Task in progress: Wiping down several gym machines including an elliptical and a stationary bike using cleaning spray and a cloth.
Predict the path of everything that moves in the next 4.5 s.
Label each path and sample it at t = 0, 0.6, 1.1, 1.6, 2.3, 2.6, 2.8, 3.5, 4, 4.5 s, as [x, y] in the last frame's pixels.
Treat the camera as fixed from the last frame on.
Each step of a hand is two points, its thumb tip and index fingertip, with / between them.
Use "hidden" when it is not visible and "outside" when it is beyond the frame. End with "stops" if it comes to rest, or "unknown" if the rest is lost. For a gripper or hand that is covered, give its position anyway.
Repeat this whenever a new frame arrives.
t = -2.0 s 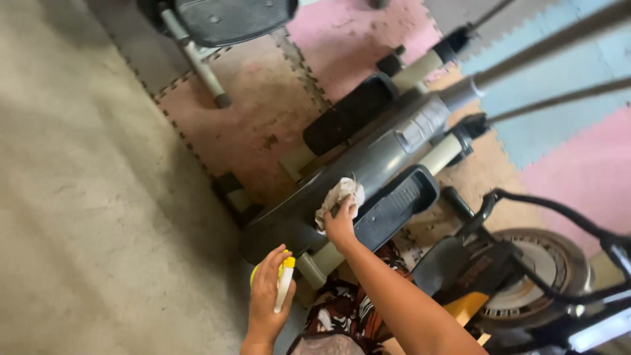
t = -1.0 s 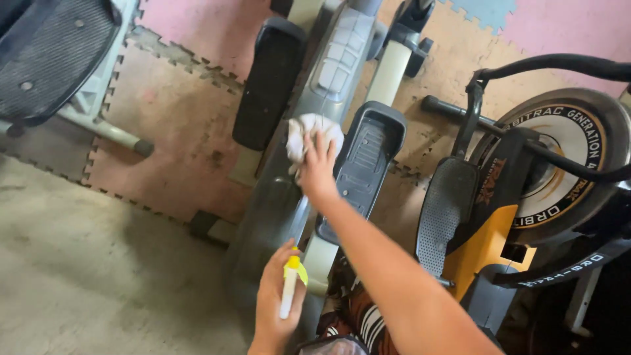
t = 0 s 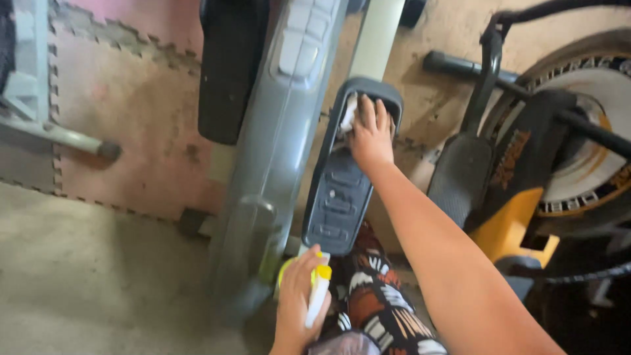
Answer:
yellow spray bottle with white trigger head: [312, 286] outside outside outside outside [251, 344] [254, 344] [250, 315] [275, 197] [300, 181]
white and black cleaning cloth: [361, 116] [295, 282] [306, 275] [316, 273] [234, 299] [245, 216] [252, 190] [253, 101] [280, 141] [273, 90]
left hand: [325, 296]/[321, 263] outside/[266, 351] outside outside [261, 349]/[248, 328] [268, 337]/[251, 316] [269, 335]/[252, 310] [262, 314]/[237, 287] [284, 192]/[260, 163] [305, 171]/[283, 151]
right hand: [350, 141]/[355, 113] [304, 307]/[299, 283] [307, 306]/[298, 283] [318, 309]/[322, 294] [270, 313]/[229, 312] [264, 252]/[236, 228] [240, 220]/[239, 182] [253, 136]/[239, 104] [316, 162]/[279, 151] [286, 125]/[267, 84]

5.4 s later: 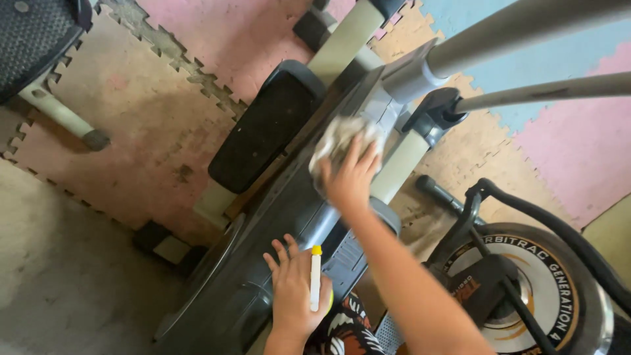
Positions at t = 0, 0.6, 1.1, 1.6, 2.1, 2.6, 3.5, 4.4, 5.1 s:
yellow spray bottle with white trigger head: [317, 282] [316, 286] outside outside [369, 288] [383, 273] outside outside outside
white and black cleaning cloth: [346, 150] [372, 151] [284, 288] [384, 223] [380, 187] [415, 146] [319, 273] outside outside
left hand: [324, 275]/[311, 250] [321, 275]/[311, 247] outside outside/[324, 345] [385, 302]/[385, 267] [395, 286]/[397, 249] outside outside outside
right hand: [323, 164]/[360, 139] [359, 159]/[388, 148] [294, 321]/[295, 291] [371, 242]/[390, 227] [371, 190]/[380, 172] [417, 159]/[431, 132] [327, 280]/[320, 264] outside outside

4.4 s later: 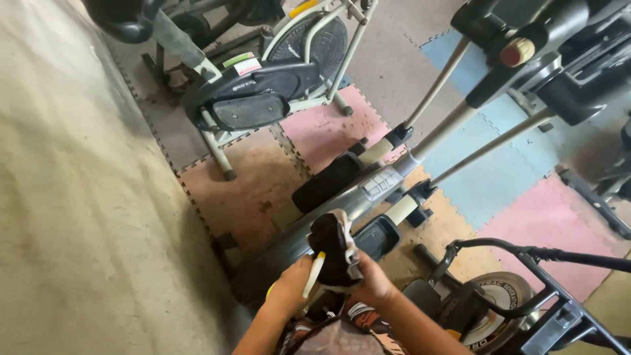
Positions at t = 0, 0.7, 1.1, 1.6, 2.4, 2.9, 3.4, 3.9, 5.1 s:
yellow spray bottle with white trigger head: [306, 278] [335, 248] [356, 243] [364, 235] [375, 203] [356, 184] [279, 121] [187, 57] [144, 44]
white and black cleaning cloth: [335, 248] [355, 209] [364, 200] [377, 197] [397, 172] [385, 154] [302, 101] [215, 45] outside
left hand: [318, 283]/[311, 266] [346, 246]/[341, 225] [368, 239]/[356, 216] [373, 235]/[365, 212] [386, 203]/[381, 176] [367, 182]/[367, 162] [281, 128]/[281, 113] [190, 60]/[191, 42] [159, 25]/outside
right hand: [349, 252]/[327, 253] [369, 208]/[353, 201] [382, 196]/[369, 201] [391, 191]/[378, 195] [413, 170]/[394, 170] [400, 152]/[382, 153] [312, 102]/[301, 102] [225, 45]/[216, 51] [141, 3]/outside

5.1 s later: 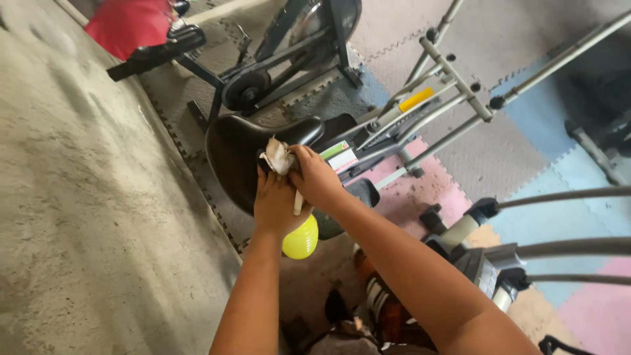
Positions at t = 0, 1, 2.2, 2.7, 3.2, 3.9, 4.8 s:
yellow spray bottle with white trigger head: [300, 230] [308, 214] [359, 249] [395, 269] [413, 274] [410, 267] [423, 250]
white and black cleaning cloth: [278, 158] [280, 151] [400, 246] [419, 275] [399, 285] [424, 264] [431, 254]
left hand: [313, 199]/[297, 163] [314, 190]/[299, 167] [361, 257]/[372, 247] [394, 278]/[410, 265] [412, 279]/[425, 268] [410, 271]/[419, 261] [423, 254]/[433, 247]
right hand: [293, 174]/[289, 148] [295, 171]/[292, 143] [396, 255]/[395, 248] [419, 288]/[409, 277] [399, 294]/[398, 290] [407, 270]/[421, 261] [419, 253]/[431, 248]

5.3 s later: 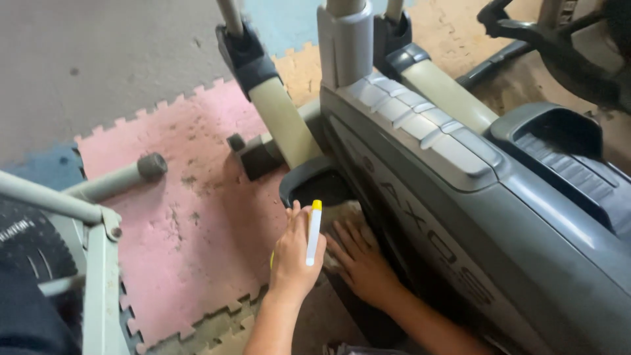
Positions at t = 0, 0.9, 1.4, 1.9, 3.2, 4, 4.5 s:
yellow spray bottle with white trigger head: [310, 235] [296, 235] [301, 233] [301, 234] [300, 232] [299, 242] [303, 236]
white and black cleaning cloth: [345, 229] [336, 250] [348, 256] [326, 195] [348, 194] [337, 187] [359, 206]
left hand: [319, 233]/[306, 204] [305, 233]/[295, 204] [310, 230]/[297, 198] [309, 232]/[301, 203] [309, 233]/[297, 203] stops
right hand: [334, 259]/[326, 230] [343, 278]/[327, 243] [363, 288]/[342, 263] [312, 228]/[306, 196] [374, 229]/[360, 200] [339, 209]/[359, 174] [376, 239]/[379, 206]

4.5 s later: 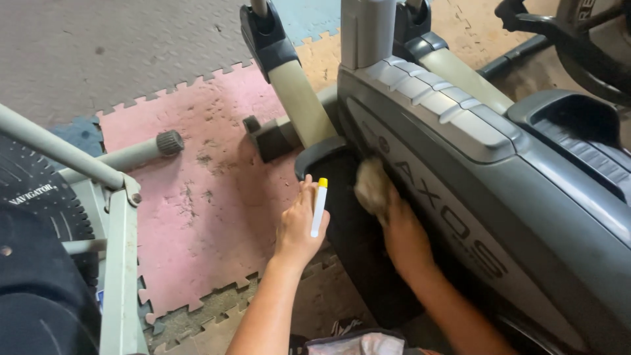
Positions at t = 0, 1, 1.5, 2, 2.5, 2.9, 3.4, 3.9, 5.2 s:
yellow spray bottle with white trigger head: [317, 209] [310, 213] [304, 218] [301, 284] outside hidden hidden hidden hidden
white and black cleaning cloth: [373, 186] [362, 252] [344, 191] [346, 236] [330, 303] outside hidden hidden hidden
left hand: [323, 211]/[315, 185] [317, 212]/[309, 183] [315, 214]/[307, 190] [321, 276]/[299, 231] outside/[284, 347] unknown
right hand: [388, 220]/[393, 187] [376, 281]/[358, 250] [340, 213]/[328, 191] [368, 233]/[341, 245] [383, 317]/[338, 341] outside unknown

